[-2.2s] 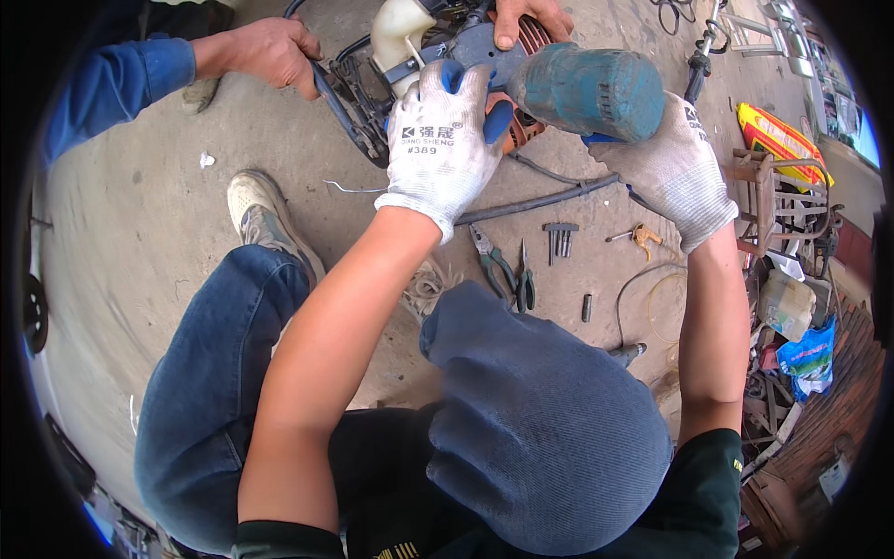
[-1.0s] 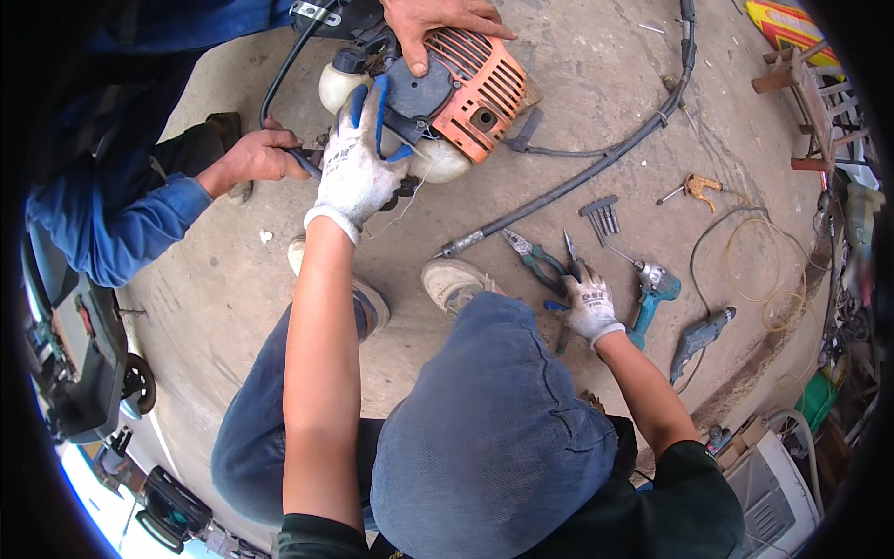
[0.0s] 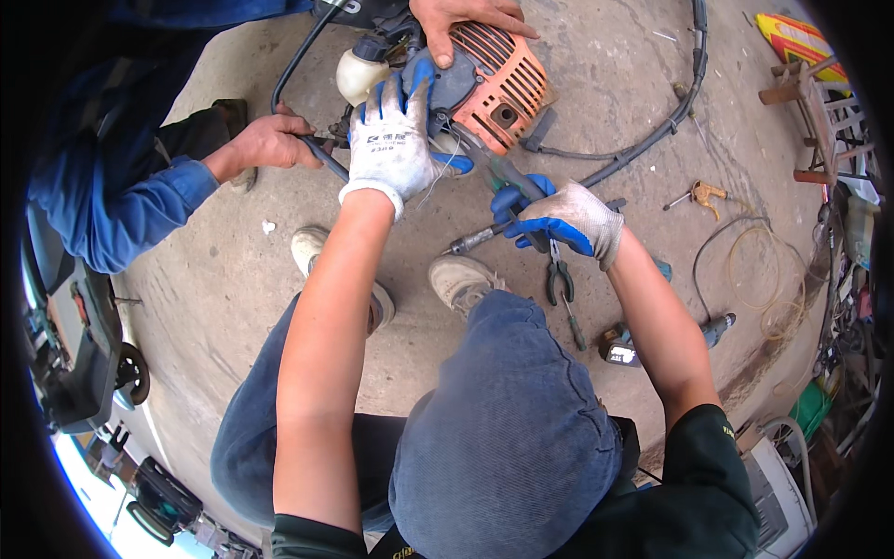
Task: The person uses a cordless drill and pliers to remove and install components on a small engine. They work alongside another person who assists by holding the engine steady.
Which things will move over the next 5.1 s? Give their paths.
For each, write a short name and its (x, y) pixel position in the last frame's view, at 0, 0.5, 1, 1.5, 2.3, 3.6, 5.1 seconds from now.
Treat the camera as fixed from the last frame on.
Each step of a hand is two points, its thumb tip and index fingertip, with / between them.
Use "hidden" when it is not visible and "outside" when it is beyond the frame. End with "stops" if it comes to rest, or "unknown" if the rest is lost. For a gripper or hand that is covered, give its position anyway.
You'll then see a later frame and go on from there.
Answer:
green-handled combination pliers: (508, 177) (496, 193) (513, 188) (474, 192) (489, 189) (500, 156) (485, 190)
thin bent metal wire: (440, 175) (440, 175) (440, 175) (406, 191) (351, 220) (276, 192) (355, 235)
left hand: (466, 156)/(422, 68) (452, 162)/(428, 83) (482, 145)/(421, 66) (479, 97)/(396, 42) (442, 173)/(429, 150) (427, 164)/(414, 169) (453, 206)/(447, 185)
right hand: (515, 220)/(506, 210) (514, 232)/(502, 232) (526, 231)/(522, 228) (489, 249)/(486, 246) (491, 247)/(479, 234) (539, 196)/(531, 175) (510, 224)/(478, 203)

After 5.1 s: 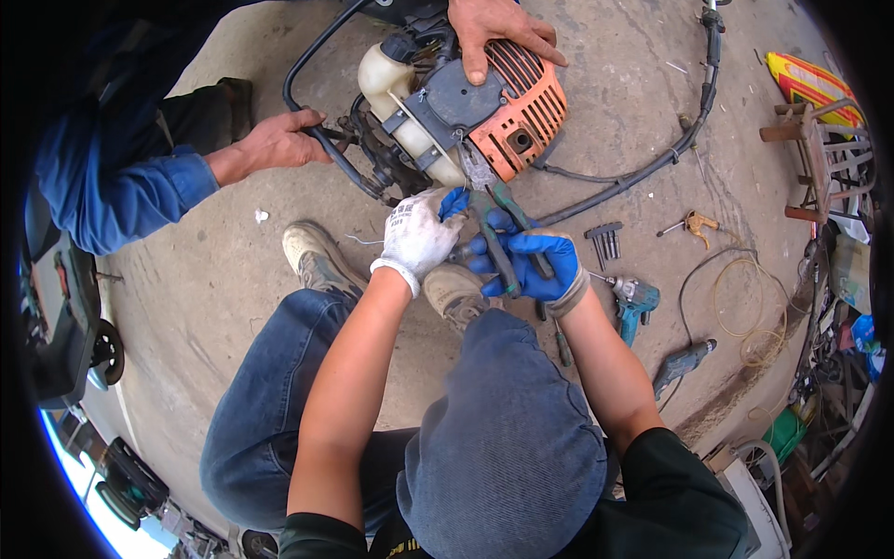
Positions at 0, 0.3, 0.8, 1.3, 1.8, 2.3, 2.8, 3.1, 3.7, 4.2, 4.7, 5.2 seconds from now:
green-handled combination pliers: (493, 205) (496, 199) (496, 179) (495, 227) (495, 204) (500, 201) (501, 199) (501, 213) (502, 207) (499, 181) (529, 194) (533, 187)
thin bent metal wire: (366, 242) (380, 243) (454, 198) (533, 156) (516, 160) (513, 161) (562, 115) (565, 118) (565, 121) (542, 146) (515, 178) (483, 216)
left hand: (459, 217)/(453, 195) (467, 217)/(461, 192) (478, 212)/(474, 199) (467, 204)/(459, 195) (461, 210)/(456, 199) (465, 211)/(462, 203) (461, 201)/(454, 197) (456, 194)/(450, 189) (453, 194)/(446, 193) (449, 192)/(444, 193) (471, 181)/(483, 180) (441, 167)/(458, 174)
right hand: (517, 242)/(486, 218) (517, 239)/(496, 220) (517, 227)/(521, 197) (517, 265)/(491, 246) (519, 235)/(483, 213) (527, 232)/(497, 212) (501, 232)/(502, 230) (518, 236)/(491, 225) (510, 237)/(492, 223) (530, 230)/(527, 192) (553, 238)/(535, 225) (549, 227)/(544, 215)

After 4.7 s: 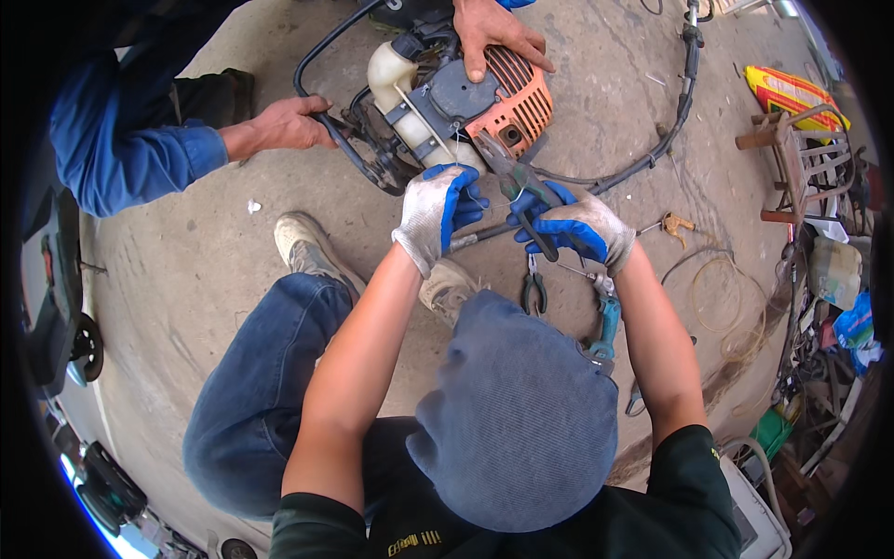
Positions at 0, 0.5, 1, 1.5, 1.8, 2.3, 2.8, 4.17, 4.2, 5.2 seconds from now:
green-handled combination pliers: (518, 182) (521, 177) (578, 191) (499, 191) (485, 172) (478, 164) (504, 204) (494, 171) (498, 170) (484, 192)
thin bent metal wire: (505, 169) (475, 201) (469, 197) (475, 195) (487, 195) (500, 192) (378, 307) hidden hidden hidden
left hand: (464, 170)/(475, 171) (438, 154)/(453, 162) (439, 152)/(453, 164) (439, 154)/(450, 163) (443, 152)/(455, 163) (447, 153)/(459, 163) (389, 233)/(378, 228) (419, 165)/(400, 167) (419, 164)/(400, 167) (417, 164)/(396, 174)
right hand: (540, 221)/(523, 211) (536, 213)/(531, 204) (570, 234)/(557, 222) (499, 214)/(508, 229) (490, 190)/(480, 191) (475, 185)/(475, 197) (518, 231)/(497, 223) (506, 212)/(513, 190) (507, 210)/(515, 188) (504, 216)/(487, 210)

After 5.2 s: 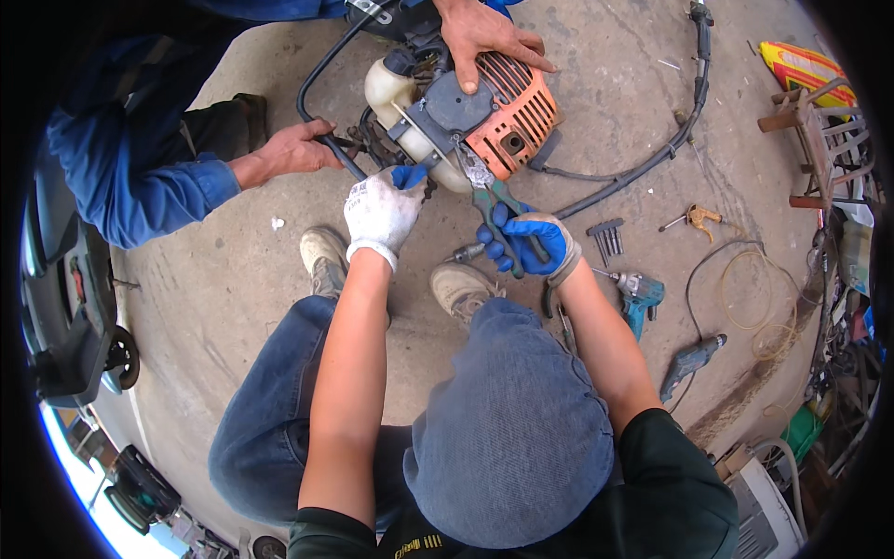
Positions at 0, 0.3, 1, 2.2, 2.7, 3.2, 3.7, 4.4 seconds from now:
green-handled combination pliers: (492, 200) (493, 196) (492, 209) (489, 204) (506, 219) (488, 207) (492, 198) (530, 218)
right hand: (513, 223)/(496, 219) (495, 231)/(496, 233) (520, 234)/(486, 214) (505, 228)/(487, 222) (522, 252)/(496, 234) (518, 229)/(484, 211) (515, 221)/(496, 216) (535, 244)/(517, 240)

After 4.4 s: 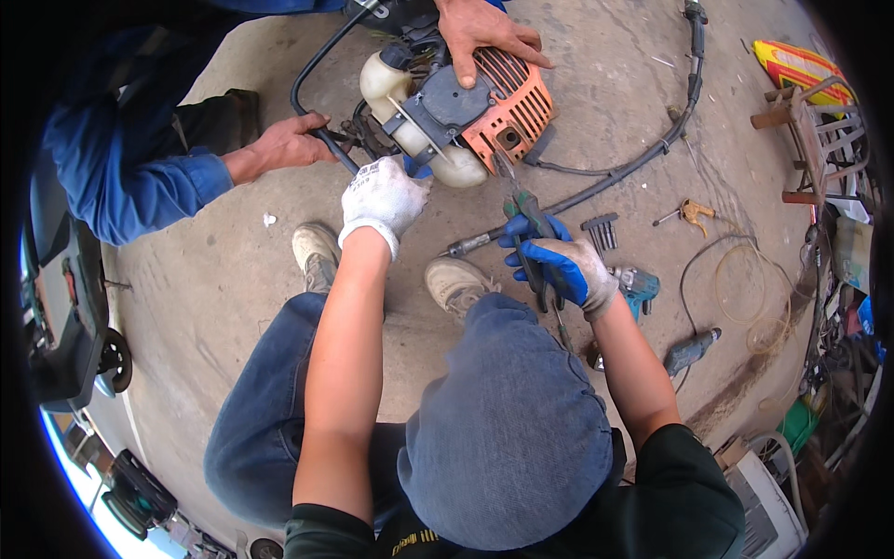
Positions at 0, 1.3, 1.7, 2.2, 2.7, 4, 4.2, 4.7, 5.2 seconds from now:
teal cordless drill: (637, 289) (637, 289) (637, 289) (637, 289) (637, 289) (630, 207) (631, 202) (574, 164) (539, 115)
green-handled combination pliers: (527, 211) (547, 201) (555, 210) (586, 246) (578, 260) hidden hidden hidden hidden
left hand: (427, 179)/(400, 182) (460, 151)/(400, 96) (464, 142)/(398, 92) (465, 143)/(400, 88) (462, 141)/(390, 90) (534, 144)/(564, 137) (522, 139)/(553, 135) (498, 130)/(516, 117) (490, 123)/(501, 101)
right hand: (532, 237)/(514, 233) (550, 248)/(541, 227) (555, 254)/(547, 232) (578, 280)/(571, 264) (566, 281)/(573, 268) (596, 234)/(608, 217) (618, 220)/(620, 198) (572, 198)/(584, 164) (576, 147)/(566, 111)

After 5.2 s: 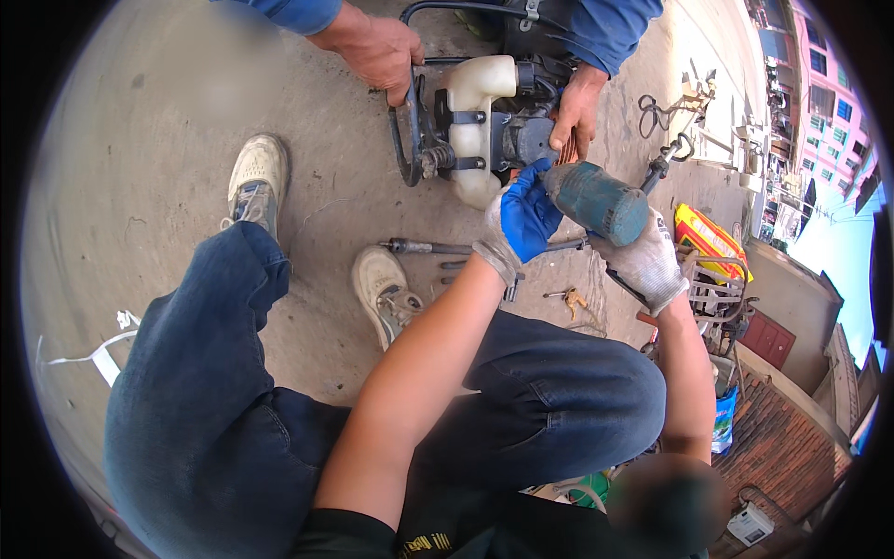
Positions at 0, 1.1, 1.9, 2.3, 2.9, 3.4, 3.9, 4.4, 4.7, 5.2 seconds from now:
teal cordless drill: (596, 207) (603, 206) (604, 204) (608, 202) (607, 203) (609, 203) (610, 203) (610, 202) (629, 273) (518, 369)
left hand: (524, 170)/(545, 162) (524, 171)/(544, 163) (522, 169)/(542, 161) (525, 168)/(545, 160) (526, 164)/(539, 159) (528, 165)/(540, 160) (530, 165)/(543, 161) (526, 165)/(539, 159) (559, 215)/(581, 221) (470, 196)/(457, 181)
right hand: (596, 238)/(602, 212) (589, 237)/(594, 213) (591, 234)/(594, 216) (592, 235)/(596, 210) (591, 233)/(595, 207) (592, 235)/(597, 209) (591, 233)/(599, 208) (600, 233)/(604, 208) (618, 286)/(618, 261) (514, 363)/(512, 356)

